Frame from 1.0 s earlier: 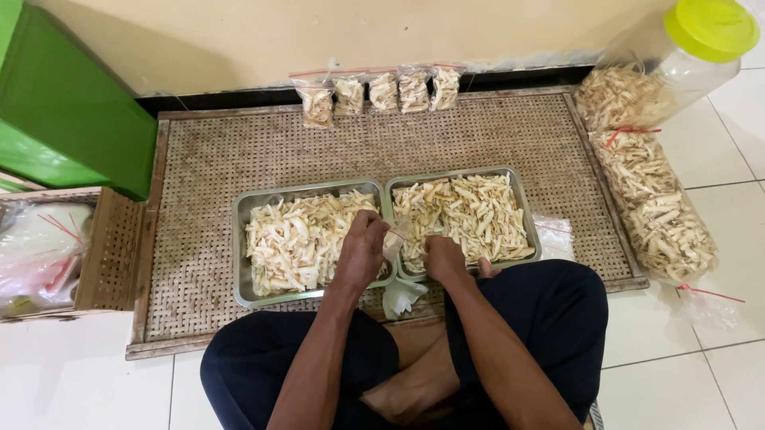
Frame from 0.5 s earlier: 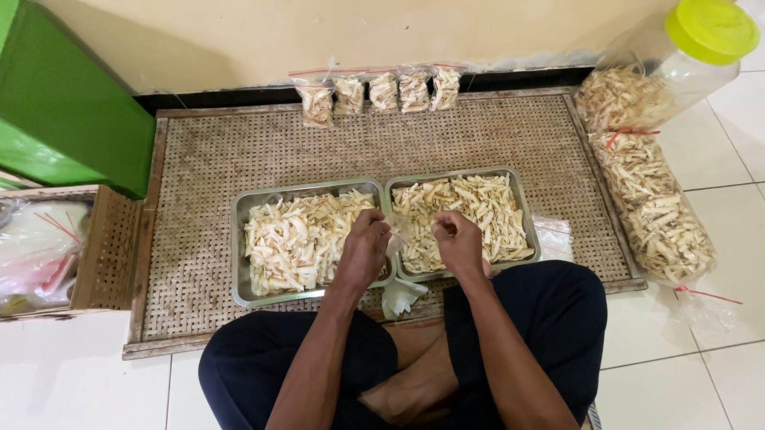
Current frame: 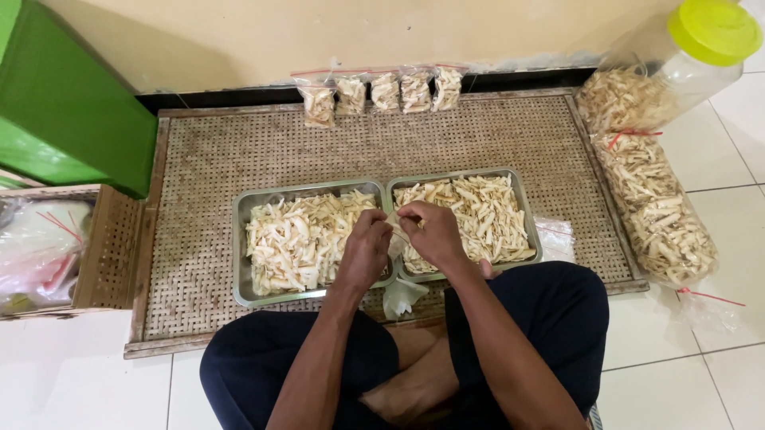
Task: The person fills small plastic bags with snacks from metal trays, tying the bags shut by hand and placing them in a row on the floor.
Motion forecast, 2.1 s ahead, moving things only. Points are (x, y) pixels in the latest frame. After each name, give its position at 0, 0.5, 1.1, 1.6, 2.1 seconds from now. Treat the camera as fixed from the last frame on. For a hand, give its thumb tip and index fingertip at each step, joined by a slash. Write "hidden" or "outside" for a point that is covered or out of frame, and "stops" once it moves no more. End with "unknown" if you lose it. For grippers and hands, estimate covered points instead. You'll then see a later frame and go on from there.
pinch of pale snack sticks: hidden hidden (422, 243) (443, 232) (412, 217)
right hand: (403, 222)/(397, 214) (419, 218)/(420, 218) (421, 250)/(423, 243) (437, 237)/(435, 233) (410, 222)/(405, 221)

